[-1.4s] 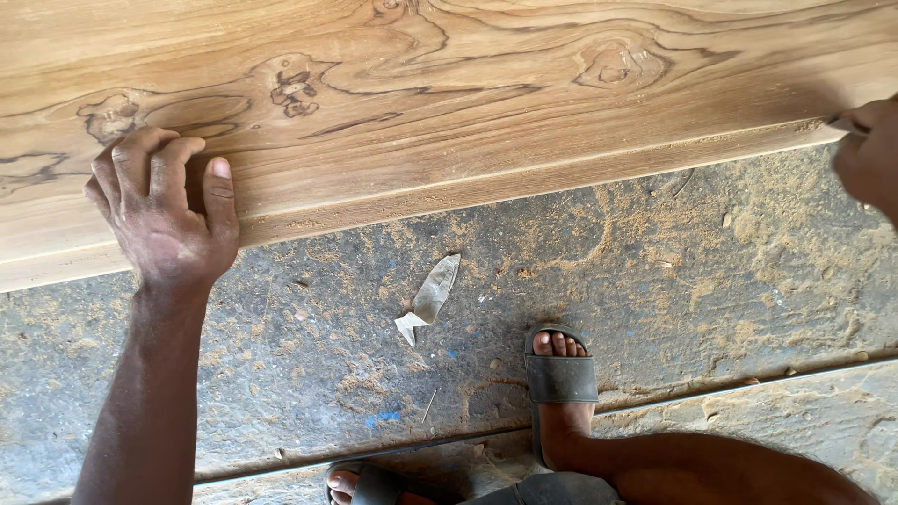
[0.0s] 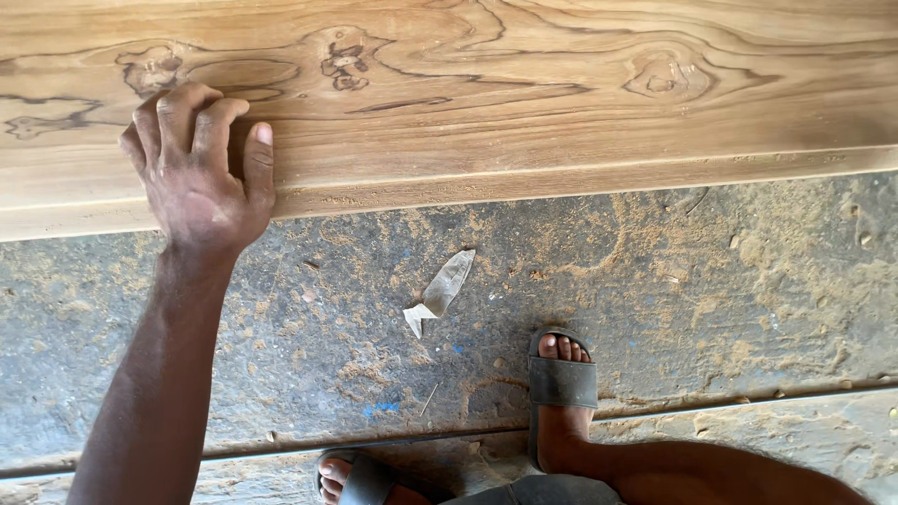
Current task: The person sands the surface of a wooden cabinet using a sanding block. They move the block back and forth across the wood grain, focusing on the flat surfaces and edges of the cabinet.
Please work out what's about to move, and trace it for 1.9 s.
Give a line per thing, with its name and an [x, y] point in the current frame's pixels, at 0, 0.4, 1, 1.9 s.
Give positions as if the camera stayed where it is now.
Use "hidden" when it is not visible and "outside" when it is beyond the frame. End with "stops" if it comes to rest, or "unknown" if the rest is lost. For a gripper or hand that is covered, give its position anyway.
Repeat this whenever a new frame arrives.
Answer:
small dark sanding block: hidden [835, 158] [793, 155] [752, 161]

